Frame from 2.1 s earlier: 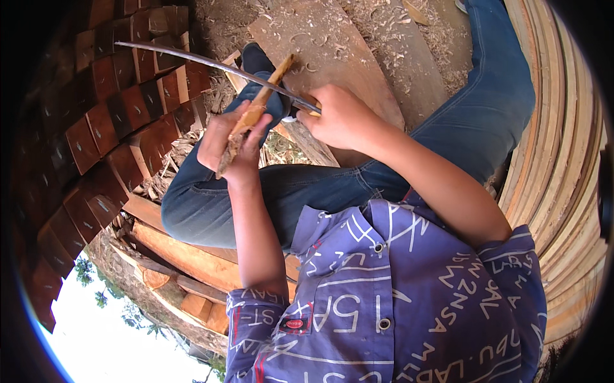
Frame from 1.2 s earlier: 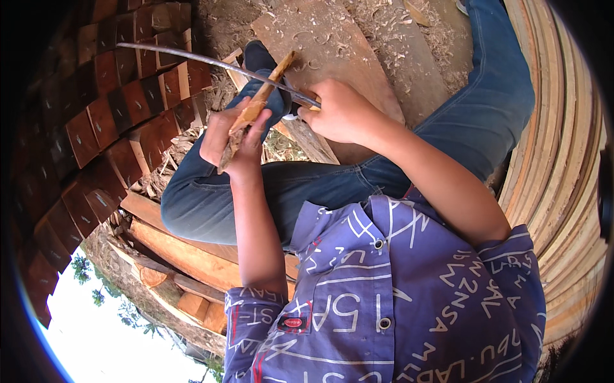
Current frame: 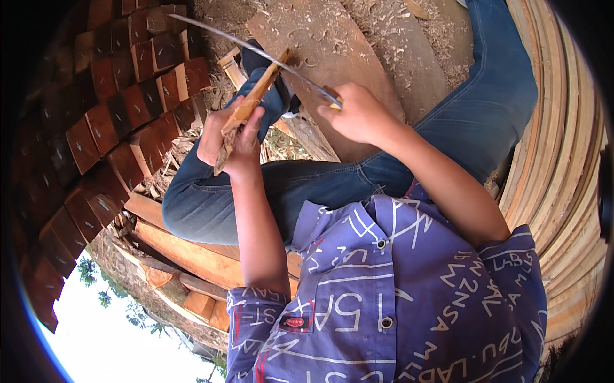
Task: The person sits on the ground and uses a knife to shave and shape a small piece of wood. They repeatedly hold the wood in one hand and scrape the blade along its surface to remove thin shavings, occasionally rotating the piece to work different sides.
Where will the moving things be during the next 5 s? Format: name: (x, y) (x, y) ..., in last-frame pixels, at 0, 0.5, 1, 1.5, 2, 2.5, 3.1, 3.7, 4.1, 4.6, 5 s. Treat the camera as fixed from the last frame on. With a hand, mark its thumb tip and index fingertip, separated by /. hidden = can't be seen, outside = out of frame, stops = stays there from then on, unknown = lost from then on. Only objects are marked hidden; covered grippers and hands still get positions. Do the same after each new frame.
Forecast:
long knife with wooden handle: (269, 57) (221, 75) (211, 80) (217, 79) (227, 68) (239, 59) (234, 62) (206, 80) (220, 72) (211, 77) (242, 56)
small carved piece of wood: (248, 105) (246, 99) (241, 99) (241, 101) (244, 98) (241, 99) stops
left hand: (266, 103)/(240, 105) (248, 100)/(232, 102) (245, 98)/(233, 101) (243, 101)/(229, 104) (247, 98)/(232, 101) (241, 99)/(231, 103) (229, 99)/(221, 104) (226, 100)/(221, 106) (221, 98)/(217, 104) (216, 101)/(216, 106) (222, 101)/(215, 104)
right hand: (321, 111)/(331, 111) (286, 110)/(293, 108) (284, 115)/(289, 108) (290, 114)/(291, 107) (299, 103)/(303, 99) (305, 97)/(310, 93) (294, 107)/(304, 107) (269, 114)/(278, 109) (281, 107)/(287, 104) (276, 113)/(286, 111) (296, 97)/(301, 91)

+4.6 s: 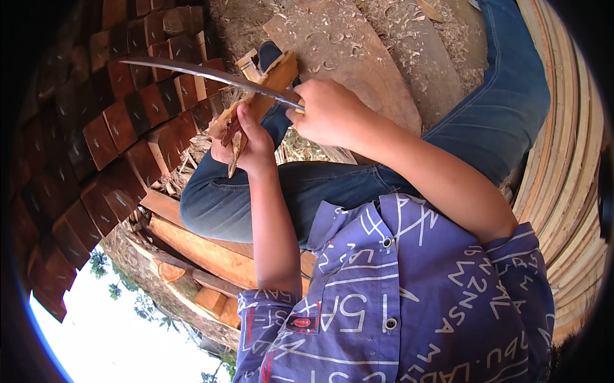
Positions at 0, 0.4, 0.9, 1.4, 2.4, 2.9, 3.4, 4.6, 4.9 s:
long knife with wooden handle: (230, 79) (261, 58) (235, 77) (229, 78) (244, 63) (246, 65) (250, 62) (359, 39) (449, 58)
small carved piece of wood: (255, 101) (258, 102) (254, 103) (252, 103) (253, 100) (249, 102) (250, 100) (258, 88) (282, 45)
left hand: (236, 102)/(236, 108) (241, 103)/(234, 105) (234, 102)/(234, 107) (233, 104)/(235, 108) (230, 103)/(228, 108) (225, 104)/(224, 108) (225, 105)/(228, 108) (255, 78)/(247, 85) (292, 46)/(275, 49)
right hand: (295, 115)/(304, 113) (314, 99)/(319, 94) (294, 114)/(304, 113) (293, 112)/(304, 110) (300, 102)/(306, 100) (304, 102)/(311, 99) (305, 104)/(314, 101) (389, 93)/(406, 96) (453, 127)/(459, 130)

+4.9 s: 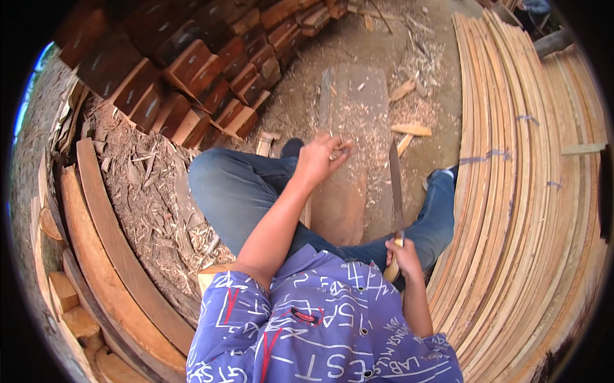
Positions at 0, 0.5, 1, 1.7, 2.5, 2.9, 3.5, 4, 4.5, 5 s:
long knife with wooden handle: (397, 203) (409, 212) (389, 192) (368, 182) (311, 171) (317, 164) stops
small carved piece of wood: (338, 150) (344, 170) (338, 170) (317, 170) (290, 178) (301, 176) stops
left hand: (341, 155)/(333, 150) (353, 183)/(350, 170) (343, 183)/(343, 171) (322, 180)/(321, 169) (300, 185)/(291, 178) (309, 185)/(304, 174) (313, 187)/(309, 175) stops
right hand: (384, 242)/(386, 245) (410, 238)/(394, 227) (373, 224)/(367, 215) (347, 208)/(353, 210) (326, 195)/(326, 214) (334, 190)/(327, 213) (331, 187)/(328, 209) (326, 190)/(325, 213) (326, 192)/(325, 212) (332, 194)/(331, 215)

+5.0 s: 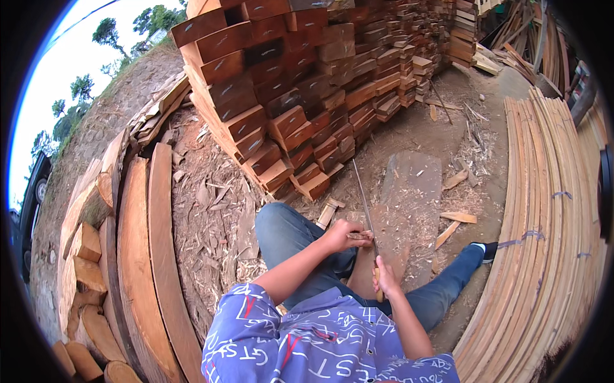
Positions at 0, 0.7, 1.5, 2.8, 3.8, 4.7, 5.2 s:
long knife with wooden handle: (370, 228) (367, 232) (367, 233) (367, 235) (348, 224) stops
small carved piece of wood: (360, 236) (353, 233) (354, 236) (355, 254) (353, 245) stops
left hand: (365, 242)/(366, 236) (362, 239)/(359, 232) (361, 242)/(357, 235) (353, 257)/(352, 251) (348, 250)/(345, 244) stops
right hand: (380, 255)/(375, 274) (376, 254)/(373, 274) (371, 259)/(373, 276) (373, 270)/(374, 273) (361, 263)/(363, 265) stops

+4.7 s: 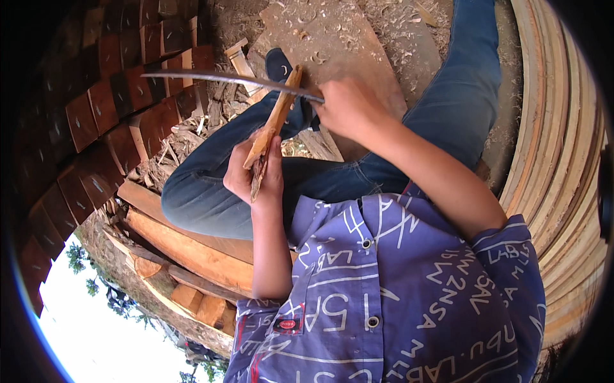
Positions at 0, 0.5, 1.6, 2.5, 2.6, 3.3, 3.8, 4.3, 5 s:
long knife with wooden handle: (249, 81) (251, 83) (294, 44) (248, 84) (239, 88) (264, 80) (275, 68) (269, 81) (250, 83)
small carved piece of wood: (272, 124) (270, 129) (261, 120) (281, 122) (286, 120) (289, 116) (294, 112) (295, 116) (287, 120)
left hand: (274, 139)/(259, 136) (270, 138)/(257, 135) (245, 128)/(237, 117) (264, 123)/(264, 124) (271, 121)/(269, 123) (277, 113)/(272, 115) (286, 112)/(281, 115) (283, 114)/(279, 117) (274, 120)/(273, 121)
right hand: (319, 107)/(323, 104) (316, 107)/(322, 105) (348, 100)/(361, 101) (319, 120)/(328, 118) (318, 120)/(328, 118) (327, 123)/(335, 120) (345, 116)/(353, 116) (341, 121)/(349, 118) (327, 123)/(335, 120)

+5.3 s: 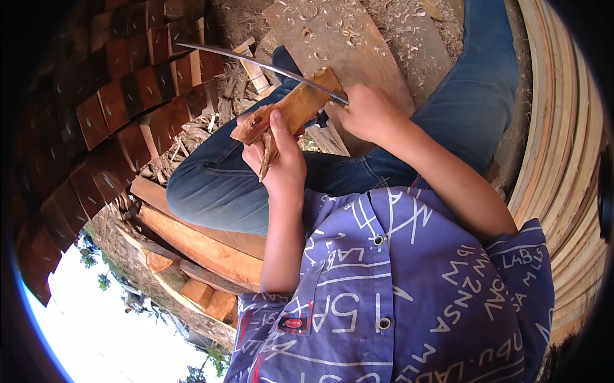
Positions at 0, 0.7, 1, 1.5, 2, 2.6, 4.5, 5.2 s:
long knife with wooden handle: (278, 70) (268, 77) (285, 57) (283, 56) (265, 69) (254, 105) (279, 85) (256, 102)
small carved piece of wood: (290, 111) (291, 112) (289, 120) (290, 112) (298, 115) (299, 128) (294, 122) (286, 128)
left hand: (276, 109)/(269, 109) (275, 114)/(273, 115) (294, 130)/(283, 115) (303, 120)/(288, 97) (295, 158)/(295, 118) (286, 156)/(292, 128) (287, 153)/(286, 126) (294, 156)/(277, 126)
right hand: (338, 108)/(348, 107) (335, 110)/(345, 112) (343, 107)/(360, 106) (350, 97)/(357, 98) (334, 111)/(342, 110) (350, 138)/(352, 134) (355, 133)/(357, 130) (338, 134)/(342, 131)

